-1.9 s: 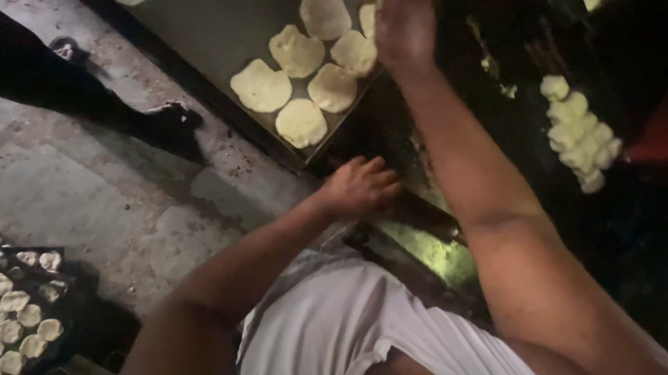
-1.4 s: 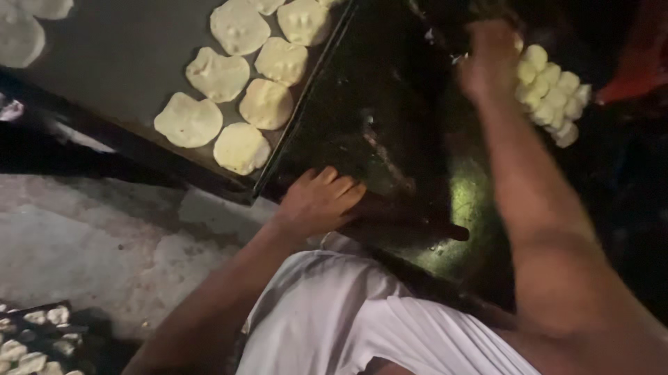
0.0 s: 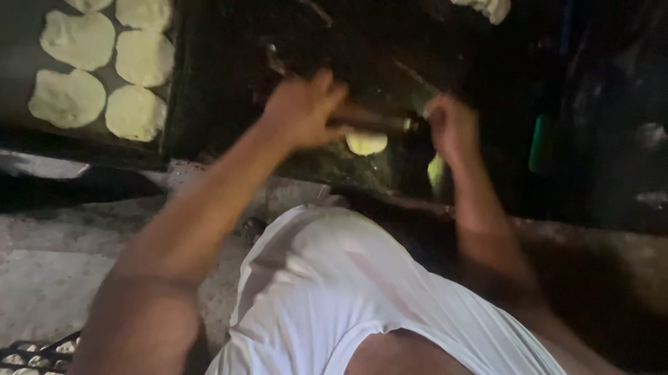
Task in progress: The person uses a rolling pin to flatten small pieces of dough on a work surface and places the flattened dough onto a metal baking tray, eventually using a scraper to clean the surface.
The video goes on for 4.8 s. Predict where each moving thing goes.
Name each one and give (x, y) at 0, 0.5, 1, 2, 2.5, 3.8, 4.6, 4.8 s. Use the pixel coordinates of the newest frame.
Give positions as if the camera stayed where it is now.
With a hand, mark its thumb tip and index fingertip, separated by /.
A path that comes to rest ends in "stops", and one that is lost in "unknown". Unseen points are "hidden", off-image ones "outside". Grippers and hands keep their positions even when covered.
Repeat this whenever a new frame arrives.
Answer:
dark wooden rolling pin: (357, 118) (345, 160) (332, 128) (315, 95) (356, 144) (325, 110) (327, 95) (327, 96)
small piece of dough: (366, 141) (381, 127) hidden hidden hidden outside outside hidden
small piece of dough: hidden hidden hidden (384, 118) hidden outside hidden hidden
left hand: (351, 125)/(339, 88) (318, 170)/(326, 134) (313, 148)/(310, 115) (310, 116)/(291, 84) (335, 151)/(330, 107) (305, 132)/(304, 93) (312, 118)/(298, 79) (312, 118)/(297, 79)
right hand: (433, 108)/(430, 109) (381, 117)/(381, 106) unknown

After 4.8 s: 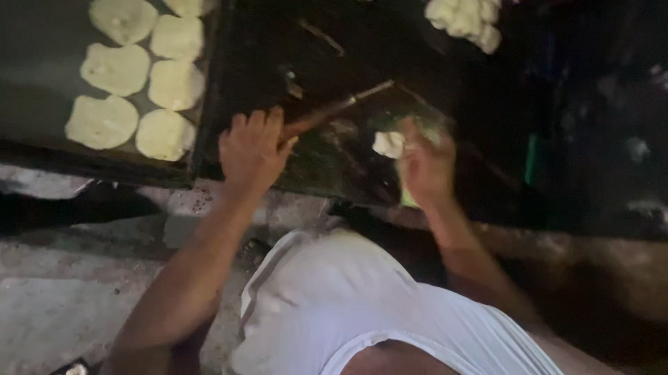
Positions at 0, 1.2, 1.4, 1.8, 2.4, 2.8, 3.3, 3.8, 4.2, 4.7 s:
dark wooden rolling pin: (308, 122) (341, 194) (330, 173) (299, 189) (309, 158) (309, 125) (350, 145) (374, 186) (349, 165) (365, 157)
small piece of dough: (388, 144) (381, 159) (222, 134) (48, 150) stops
small piece of dough: hidden hidden hidden hidden (436, 17) (372, 178) (372, 178) (399, 163) (391, 140) (184, 217)
left hand: (295, 143)/(278, 108) (322, 208)/(325, 174) (312, 175)/(324, 150) (298, 183)/(296, 151) (288, 180)/(287, 140) (299, 144)/(281, 114) (342, 162)/(331, 131) (339, 198)/(354, 163) (326, 184)/(327, 147) (320, 185)/(314, 155)
right hand: (406, 156)/(406, 120) (385, 152)/(384, 144) (226, 122)/(221, 110) (119, 152)/(92, 154) (462, 14)/outside (393, 170)/(395, 130) (426, 125)/(424, 127) (404, 143)/(407, 124) (357, 132)/(345, 116) (181, 217)/(169, 213)

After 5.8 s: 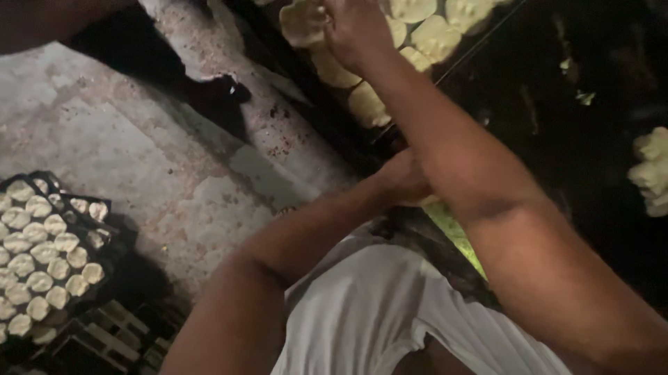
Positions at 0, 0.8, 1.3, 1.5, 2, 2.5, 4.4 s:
dark wooden rolling pin: hidden hidden hidden hidden (470, 191) (498, 162) (474, 205)
left hand: (453, 183)/(465, 160) (440, 193)/(456, 163) (444, 186)/(456, 164) (441, 194)/(460, 167) (436, 196)/(463, 167) (464, 171)/(485, 136) (450, 210)/(474, 186)

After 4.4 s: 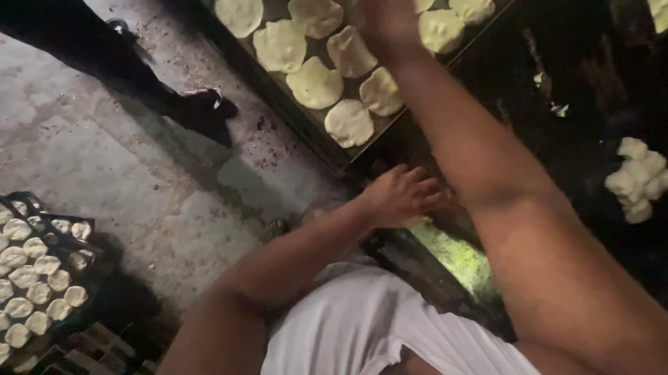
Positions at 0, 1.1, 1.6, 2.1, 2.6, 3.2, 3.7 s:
dark wooden rolling pin: (447, 214) (467, 168) (477, 200) (446, 235) (442, 208) (461, 200) (466, 164)
small piece of dough: hidden (516, 234) (470, 225) (496, 233) (459, 123) outside outside
small piece of dough: hidden hidden hidden hidden hidden outside (556, 226)
left hand: (425, 221)/(444, 195) (442, 179)/(452, 146) (469, 204)/(478, 171) (414, 226)/(446, 203) (412, 210)/(437, 183) (416, 199)/(448, 169) (438, 175)/(449, 139)

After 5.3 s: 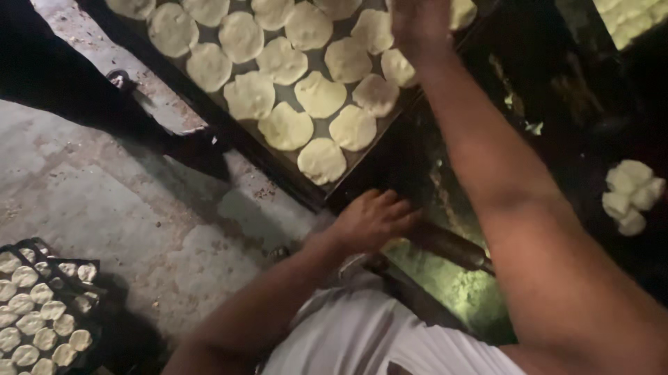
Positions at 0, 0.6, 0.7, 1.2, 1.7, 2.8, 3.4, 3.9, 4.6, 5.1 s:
dark wooden rolling pin: (430, 236) (431, 218) (434, 223) (441, 193) (448, 224) (434, 227) (439, 235) (432, 211) (446, 241) (421, 278)
small piece of dough: hidden hidden (613, 185) (487, 258) (487, 258) hidden hidden hidden hidden hidden
small piece of dough: hidden hidden hidden (630, 213) (630, 213) (630, 213) (538, 246) (471, 270) (450, 272) (476, 274)
left hand: (399, 235)/(420, 211) (398, 225)/(419, 192) (402, 228)/(424, 194) (413, 204)/(423, 173) (438, 232)/(447, 199) (402, 238)/(421, 206) (404, 236)/(424, 205) (404, 220)/(409, 188) (440, 246)/(452, 211) (387, 272)/(418, 250)

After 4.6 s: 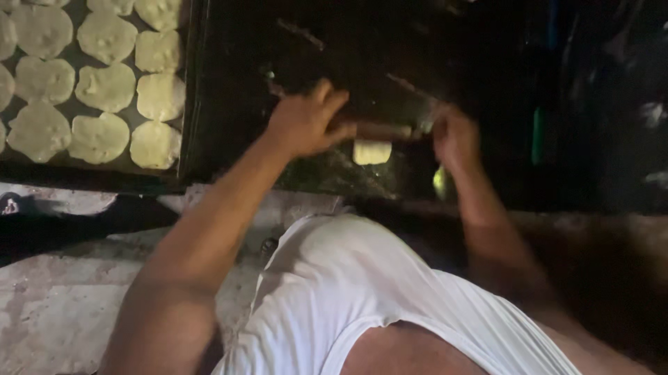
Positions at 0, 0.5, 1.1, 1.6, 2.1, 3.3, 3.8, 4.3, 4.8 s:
dark wooden rolling pin: (360, 130) (354, 173) (309, 130) (326, 131) (324, 115) (363, 186) (349, 154) (335, 144) (337, 139)
small piece of dough: (372, 151) (392, 137) outside hidden hidden hidden hidden hidden hidden
small piece of dough: hidden hidden hidden hidden outside (383, 155) (258, 42) hidden hidden
left hand: (347, 135)/(340, 99) (325, 188)/(336, 152) (301, 152)/(293, 116) (305, 157)/(298, 124) (306, 141)/(291, 105) (337, 196)/(349, 159) (328, 169)/(330, 145) (314, 163)/(315, 134) (310, 164)/(302, 123)
right hand: (439, 119)/(436, 121) (400, 127)/(399, 119) outside outside outside (396, 153)/(399, 136) (267, 21)/outside unknown

